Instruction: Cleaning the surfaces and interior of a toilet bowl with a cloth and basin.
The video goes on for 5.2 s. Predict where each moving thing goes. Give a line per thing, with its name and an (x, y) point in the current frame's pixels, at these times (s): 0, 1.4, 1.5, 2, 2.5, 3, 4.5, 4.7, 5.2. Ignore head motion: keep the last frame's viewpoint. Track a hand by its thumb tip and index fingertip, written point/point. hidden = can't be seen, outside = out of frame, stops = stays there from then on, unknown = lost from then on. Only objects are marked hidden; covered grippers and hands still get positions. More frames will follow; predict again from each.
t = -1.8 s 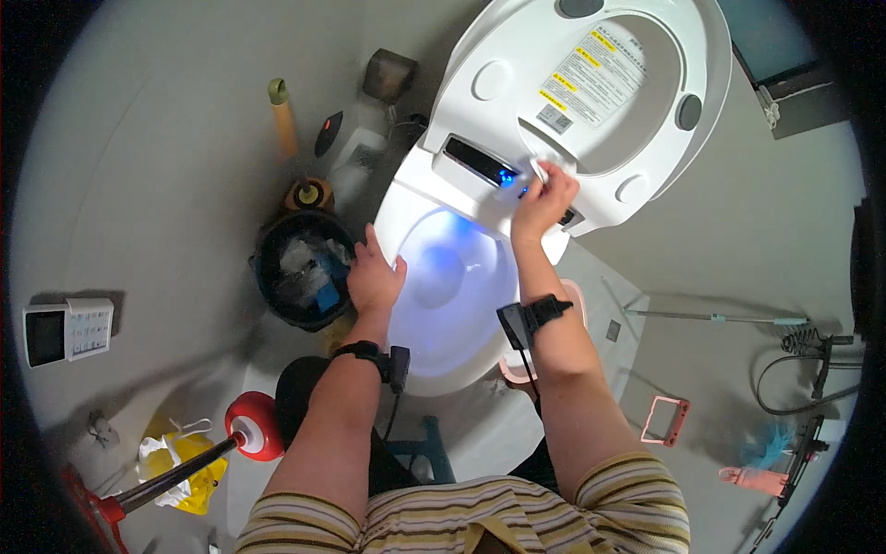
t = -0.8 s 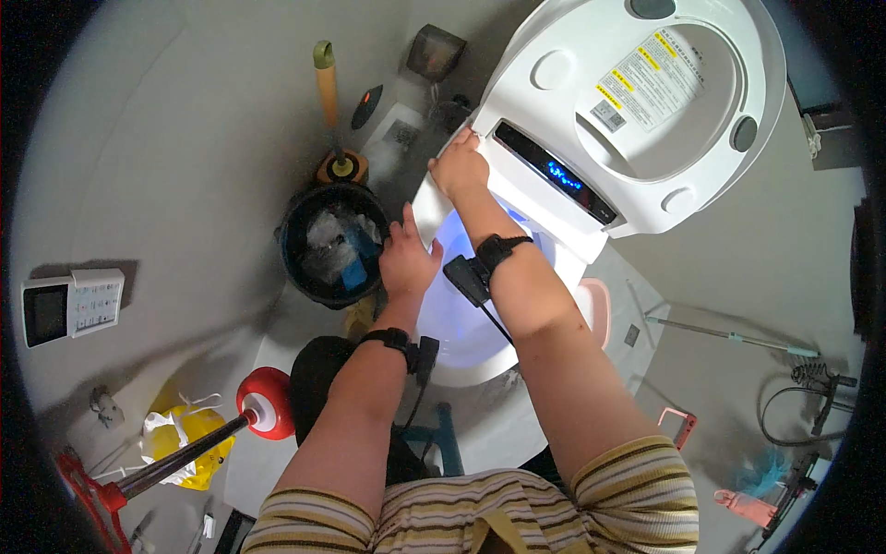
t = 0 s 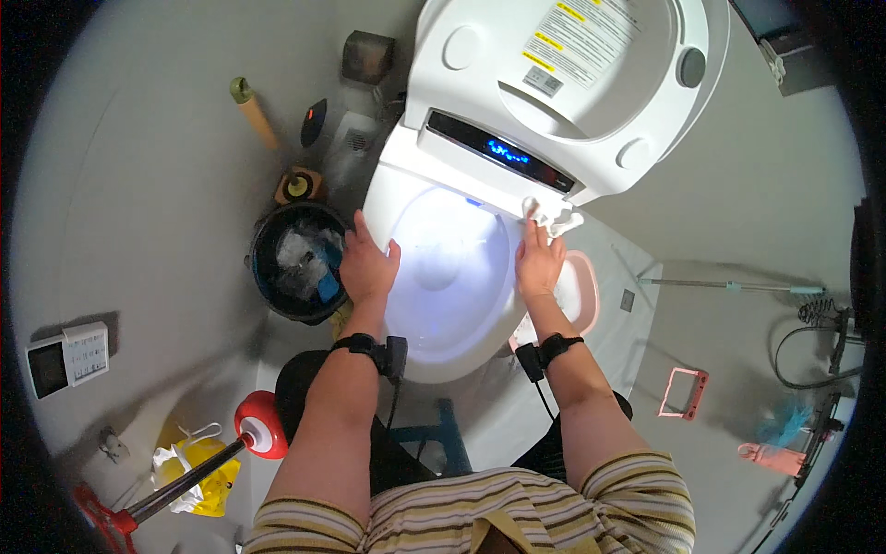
white cleaning cloth: (551, 219) (557, 219) (554, 222) (553, 312) (535, 308) (517, 319) (507, 311) (493, 302) (515, 300)
left hand: (389, 244)/(357, 214) (385, 242)/(352, 212) (385, 243)/(352, 213) (380, 241)/(347, 211) (364, 236)/(333, 201) (535, 311)/(539, 307) (500, 318)/(492, 310) (515, 312)/(499, 312) (531, 272)/(529, 280)
right hand: (522, 245)/(528, 219) (545, 243)/(544, 223) (543, 251)/(540, 232) (545, 320)/(561, 305) (512, 336)/(527, 328) (520, 316)/(529, 313) (526, 311)/(504, 300) (496, 295)/(476, 285) (518, 298)/(511, 299)

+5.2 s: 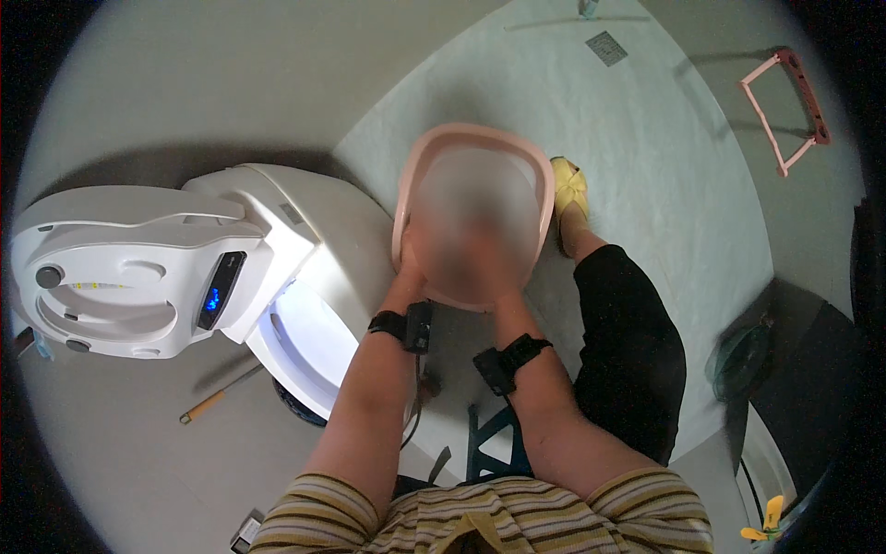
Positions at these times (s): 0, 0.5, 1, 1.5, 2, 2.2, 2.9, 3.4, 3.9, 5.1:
white cleaning cloth: (458, 238) (470, 215) (468, 236) (479, 245) hidden hidden hidden hidden hidden (379, 427)
left hand: (424, 210)/(439, 211) (427, 218)/(422, 208) (455, 262)/(458, 247) (475, 235)/(479, 230) (472, 213)/(473, 197) (479, 224)/(480, 202) (431, 223)/(439, 215) (431, 244)/(455, 228) (380, 306)/(423, 264) (343, 431)/(366, 406)
right hand: (455, 236)/(458, 237) (494, 215)/(518, 196) (471, 265)/(486, 246) (478, 224)/(461, 224) (473, 214)/(451, 214) (487, 210)/(463, 206) (476, 214)/(469, 230) (475, 209)/(472, 226) (452, 278)/(420, 272) (382, 435)/(378, 409)

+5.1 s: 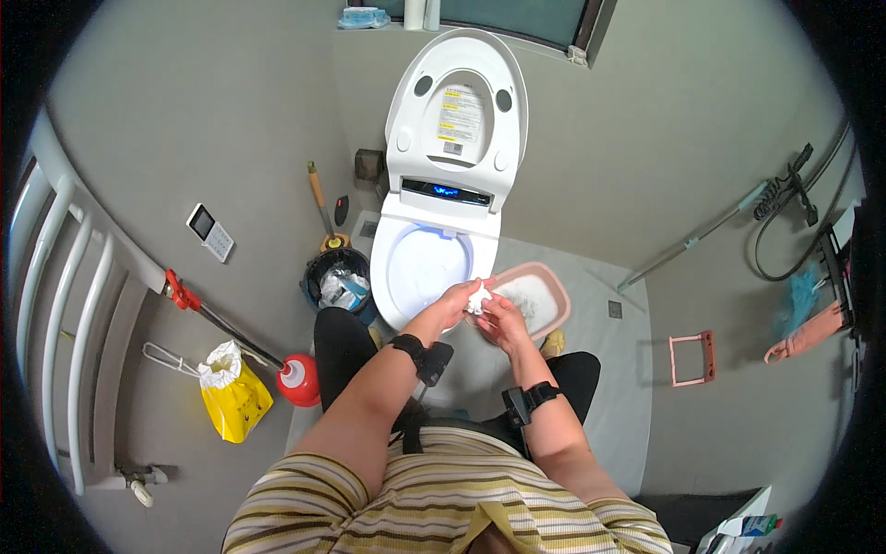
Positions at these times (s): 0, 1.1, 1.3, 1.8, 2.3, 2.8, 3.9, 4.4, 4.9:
white cleaning cloth: (479, 299) (488, 300) (485, 303) (485, 304) (478, 300) (494, 293) (481, 279) (479, 307) (467, 281)
left hand: (478, 278)/(495, 283) (498, 286)/(496, 290) (480, 275)/(479, 281) (482, 288)/(483, 285) (463, 260)/(467, 265) (470, 272)/(478, 274) (444, 257)/(454, 254) (484, 249)/(505, 249) (463, 273)/(474, 271)
right hand: (485, 299)/(484, 294) (501, 287)/(497, 283) (493, 290)/(492, 282) (503, 290)/(500, 291) (494, 290)/(488, 289) (523, 283)/(510, 279) (519, 278)/(511, 270) (490, 283)/(473, 278) (481, 263)/(481, 250)

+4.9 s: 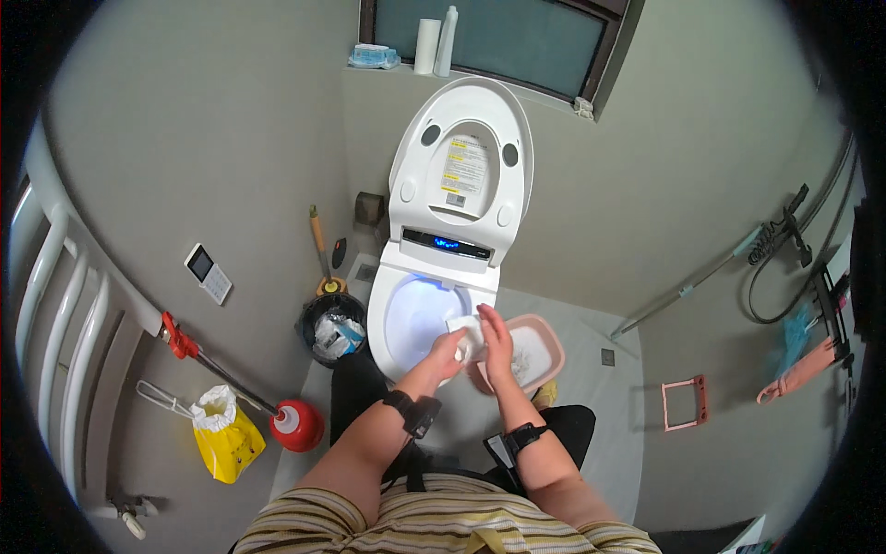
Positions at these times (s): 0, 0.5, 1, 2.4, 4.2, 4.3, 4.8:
white cleaning cloth: (468, 337) (476, 330) (539, 166) (455, 121) (415, 230) (413, 200) (409, 239)
left hand: (463, 328)/(474, 326) (480, 339)/(477, 323) (439, 300)/(437, 300) (442, 292)/(441, 294) (435, 296)/(432, 298) stops
right hand: (484, 322)/(483, 308) (483, 325)/(466, 328) (528, 176)/(530, 168) (462, 139)/(445, 124) (428, 240)/(414, 232) (421, 226)/(405, 215) (422, 254)/(406, 244)

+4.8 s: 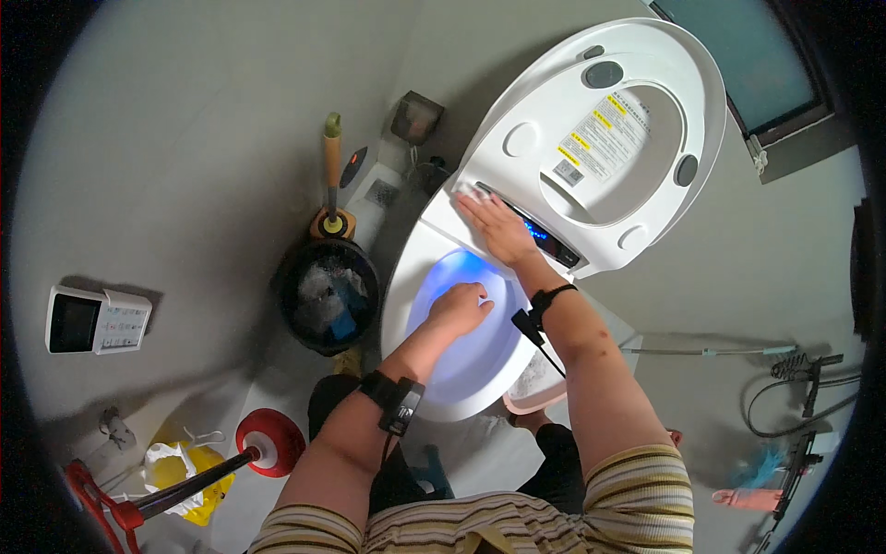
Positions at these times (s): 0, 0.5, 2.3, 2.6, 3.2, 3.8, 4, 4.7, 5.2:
white cleaning cloth: (471, 195) (554, 248) (508, 307) (510, 320) (508, 314) (510, 326) (513, 325) (664, 206) (634, 239)
left hand: (490, 305)/(481, 296) (490, 310)/(482, 303) (516, 277)/(507, 301) (528, 299)/(514, 311) (522, 305)/(514, 303) (517, 297)/(513, 288) (523, 318)/(522, 306) (501, 307)/(497, 305) (498, 314)/(492, 312)
right hand: (483, 225)/(463, 201) (540, 268)/(549, 238) (516, 315)/(508, 316) (516, 321)/(513, 319) (522, 320)/(520, 317) (513, 336)/(508, 332) (532, 315)/(518, 315) (651, 228)/(652, 195) (617, 257)/(613, 226)

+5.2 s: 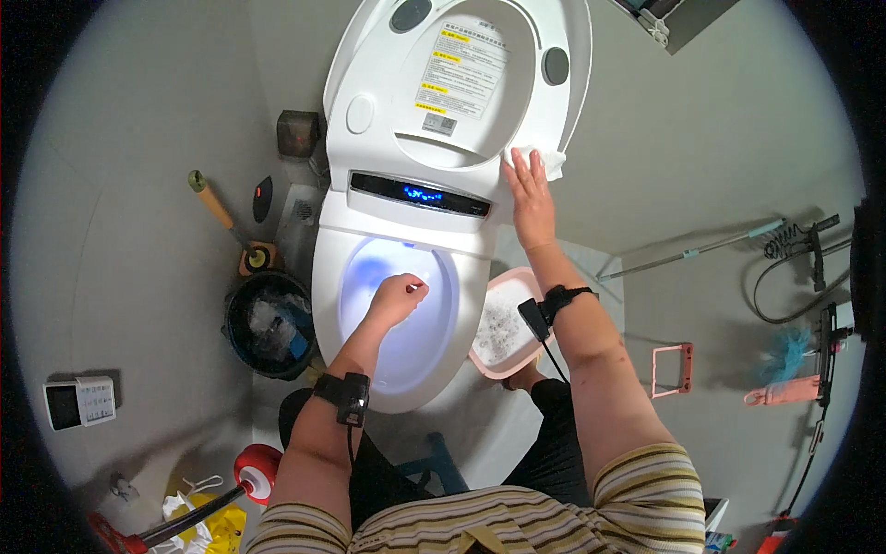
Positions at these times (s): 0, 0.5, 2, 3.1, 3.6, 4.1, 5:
white cleaning cloth: (537, 163) (549, 158) (415, 182) (405, 125) (372, 97) (368, 118) (355, 134)
left hand: (426, 290)/(422, 289) (423, 290)/(419, 290) (394, 282)/(389, 282) (408, 273)/(402, 273) (411, 274)/(405, 272) (412, 276)/(407, 274) (417, 277)/(411, 276)
right hand: (527, 188)/(506, 158) (555, 187)/(544, 157) (416, 183)/(433, 183) (398, 134)/(416, 114) (378, 112)/(374, 96) (376, 133)/(370, 122) (369, 147)/(358, 139)

